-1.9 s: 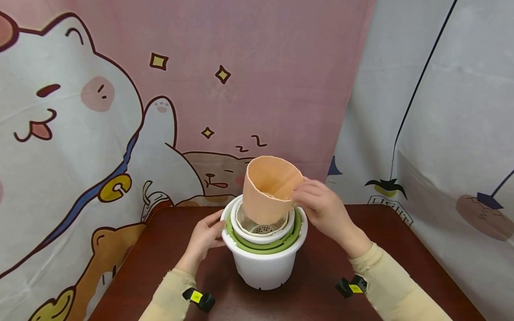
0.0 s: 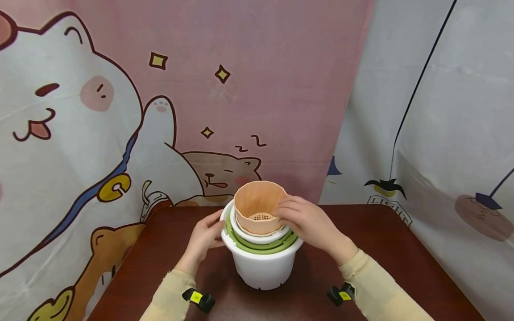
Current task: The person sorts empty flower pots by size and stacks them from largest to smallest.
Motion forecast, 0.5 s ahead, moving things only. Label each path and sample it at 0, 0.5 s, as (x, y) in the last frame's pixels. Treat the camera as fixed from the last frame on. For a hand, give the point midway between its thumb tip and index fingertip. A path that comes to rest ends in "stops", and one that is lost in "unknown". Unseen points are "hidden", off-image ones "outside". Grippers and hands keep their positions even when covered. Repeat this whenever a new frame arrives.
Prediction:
right hand: (283, 219) (304, 221)

